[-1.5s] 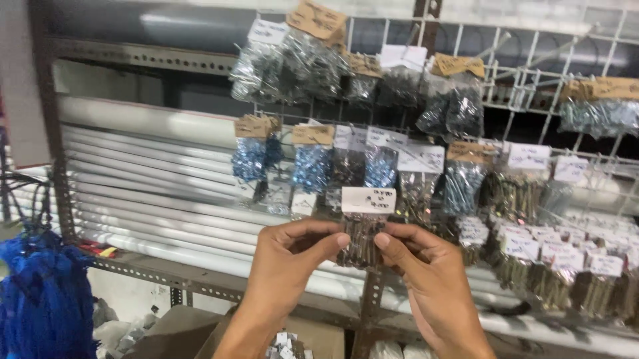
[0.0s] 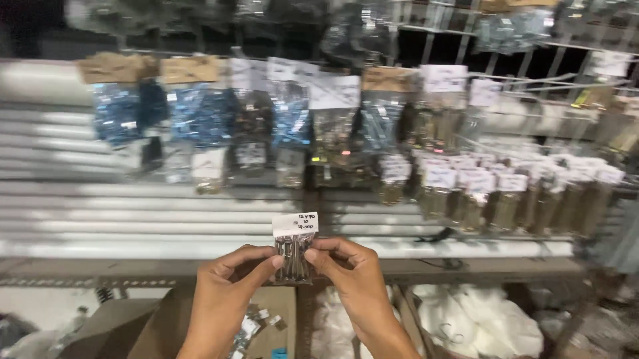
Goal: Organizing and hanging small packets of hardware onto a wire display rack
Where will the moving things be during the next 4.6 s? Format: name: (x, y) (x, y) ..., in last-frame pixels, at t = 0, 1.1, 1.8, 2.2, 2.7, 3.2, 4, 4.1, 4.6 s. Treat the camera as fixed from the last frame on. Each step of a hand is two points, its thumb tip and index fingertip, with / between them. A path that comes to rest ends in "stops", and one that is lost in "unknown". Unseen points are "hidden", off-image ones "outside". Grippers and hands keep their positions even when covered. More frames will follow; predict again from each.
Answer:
packet of bronze screws with white label: (295, 248) (517, 254) (514, 257) (515, 254) (513, 251) (507, 248) (467, 232) (458, 229) (432, 222)
left hand: (280, 259)/(280, 254) (502, 260)/(496, 255) (498, 265)/(493, 256) (499, 263)/(494, 258) (497, 259)/(490, 252) (495, 257)/(489, 249) (458, 237)/(454, 235) (449, 237)/(443, 233) (420, 229)/(415, 226)
right hand: (307, 253)/(308, 248) (538, 266)/(530, 257) (534, 267)/(529, 261) (535, 265)/(531, 259) (534, 264)/(527, 257) (524, 269)/(515, 261) (483, 269)/(475, 258) (473, 267)/(466, 257) (444, 264)/(442, 249)

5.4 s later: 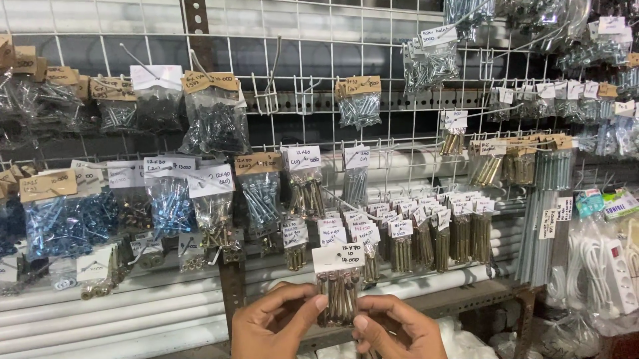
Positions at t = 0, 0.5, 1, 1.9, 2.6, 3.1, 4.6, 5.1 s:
packet of bronze screws with white label: (339, 284) (345, 298) (352, 308) (334, 258) (381, 237) (383, 223) (403, 246) (403, 250)
long white wire display hook: (347, 203) (347, 203) (350, 207) (356, 171) stops
left hand: (323, 298)/(319, 293) (329, 309)/(325, 302) (335, 316)/(336, 309) (317, 271)/(315, 259) (362, 247)/(362, 243) (368, 235)/(366, 230) (388, 259)/(387, 255) (386, 264)/(387, 261)
right hand: (357, 320)/(357, 305) (370, 285)/(371, 268) (365, 225)/(360, 200) (368, 179)/(359, 166) (406, 212)/(395, 210) (398, 191)/(391, 188) (425, 215)/(422, 215) (425, 220)/(419, 221)

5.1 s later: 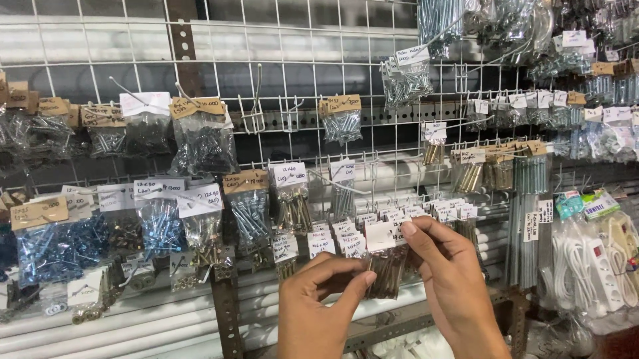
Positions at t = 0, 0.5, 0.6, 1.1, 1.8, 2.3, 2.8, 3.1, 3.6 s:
packet of bronze screws with white label: (387, 257) (386, 279) (381, 283) (356, 273) (371, 229) (384, 224) (378, 220) (364, 220) (335, 205)
left hand: (371, 271)/(372, 268) (372, 292)/(365, 289) (363, 293)/(361, 291) (335, 281)/(335, 281) (353, 243)/(356, 241) (364, 240)/(363, 230) (363, 252)/(361, 227) (354, 265)/(341, 229) (319, 305)/(314, 279)
right hand: (407, 228)/(402, 228) (405, 252)/(403, 250) (414, 243)/(394, 249) (382, 250)/(376, 261) (388, 204)/(387, 215) (398, 194)/(401, 200) (389, 189)/(391, 196) (369, 194)/(370, 193) (340, 188)/(344, 181)

